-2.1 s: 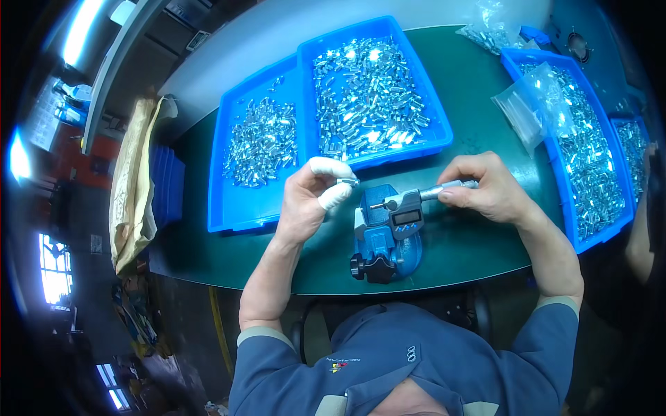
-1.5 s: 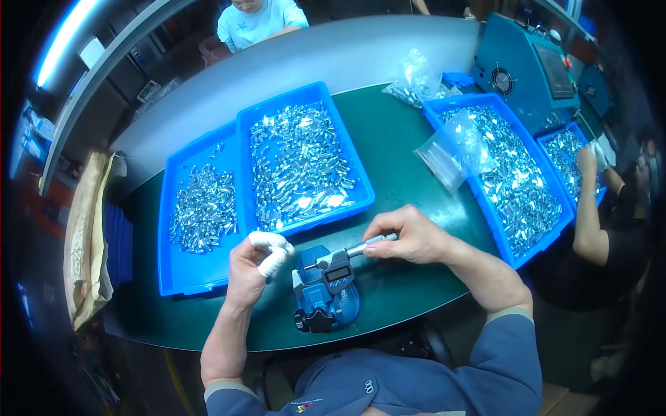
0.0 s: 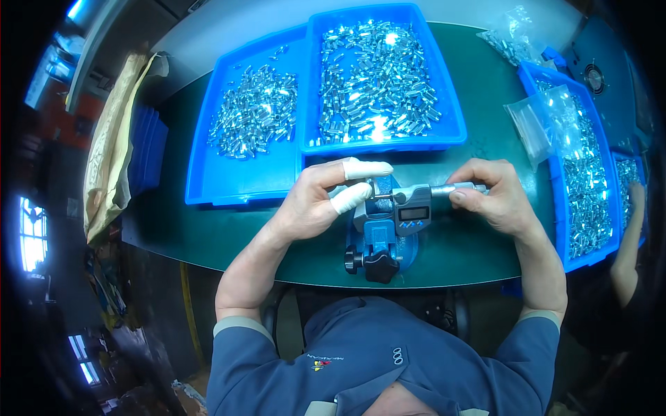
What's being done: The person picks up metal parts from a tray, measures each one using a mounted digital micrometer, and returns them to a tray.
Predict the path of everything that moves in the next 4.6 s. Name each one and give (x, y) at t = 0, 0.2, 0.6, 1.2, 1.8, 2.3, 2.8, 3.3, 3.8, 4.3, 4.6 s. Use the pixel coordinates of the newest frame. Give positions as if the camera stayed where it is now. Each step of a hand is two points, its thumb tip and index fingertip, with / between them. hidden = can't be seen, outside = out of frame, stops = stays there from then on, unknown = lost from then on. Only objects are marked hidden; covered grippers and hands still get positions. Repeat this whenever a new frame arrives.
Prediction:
small shiny metal part: (371, 188) (371, 189) (371, 188) (370, 186) (367, 183) (358, 175) hidden hidden hidden hidden hidden
left hand: (368, 190)/(383, 171) (369, 190)/(384, 171) (369, 188)/(383, 169) (369, 186)/(384, 165) (363, 184)/(375, 166) (354, 173)/(363, 157) (324, 79)/(324, 63) (344, 88)/(344, 78) (355, 180)/(361, 165) (360, 187)/(370, 170) (363, 185)/(378, 165)

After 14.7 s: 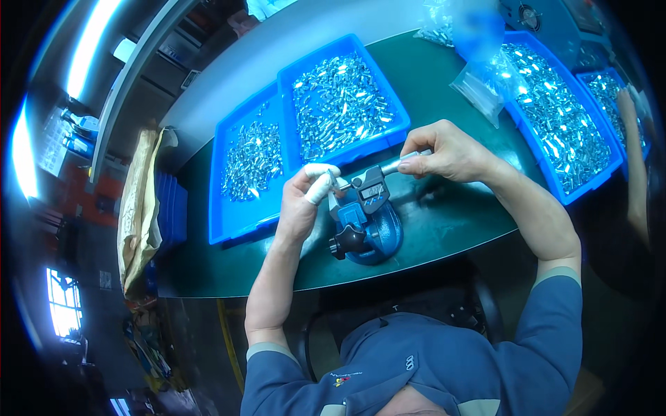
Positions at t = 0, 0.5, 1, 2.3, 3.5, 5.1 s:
silver micrometer thimble: (404, 163) (403, 164) (400, 164) (405, 166) (405, 164) (419, 159)
left hand: (327, 176)/(334, 171) (287, 123)/(282, 111) (326, 119)/(328, 110) (334, 189)/(334, 171) (332, 181)/(337, 170) (345, 177)/(349, 171)
right hand: (401, 166)/(408, 169) (401, 168)/(408, 169) (399, 168)/(408, 170) (400, 160)/(412, 174) (404, 163)/(411, 171) (414, 158)/(421, 162)

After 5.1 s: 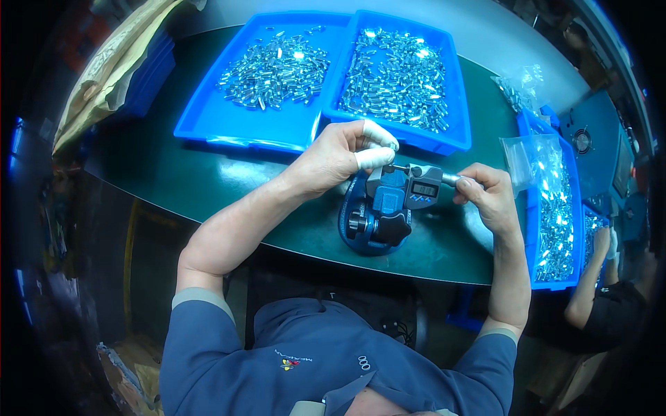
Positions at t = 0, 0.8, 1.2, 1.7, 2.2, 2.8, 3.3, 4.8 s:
small shiny metal part: hidden hidden hidden hidden (383, 120) (378, 155) (379, 155) hidden
left hand: (394, 155)/(395, 150) (385, 148)/(391, 143) (308, 80)/(304, 60) (342, 86)/(340, 75) (378, 118)/(379, 107) (372, 153)/(378, 140) (374, 154)/(379, 141) (342, 94)/(351, 82)

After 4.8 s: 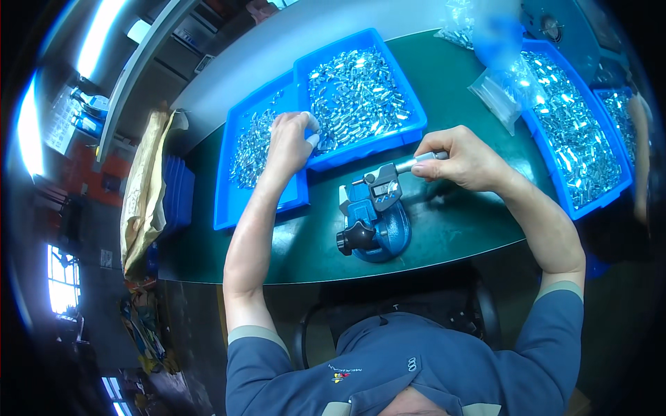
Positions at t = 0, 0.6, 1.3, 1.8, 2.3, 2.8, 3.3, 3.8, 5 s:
small shiny metal part: hidden hidden hidden hidden hidden hidden (323, 128) (345, 176) (348, 176)
left hand: (315, 141)/(315, 128) (343, 177)/(345, 164) (343, 178)/(346, 165) (343, 178)/(345, 164) (337, 172)/(338, 158) (316, 136)/(315, 128) (319, 135)/(318, 123) (342, 178)/(345, 163) (341, 175)/(347, 164)

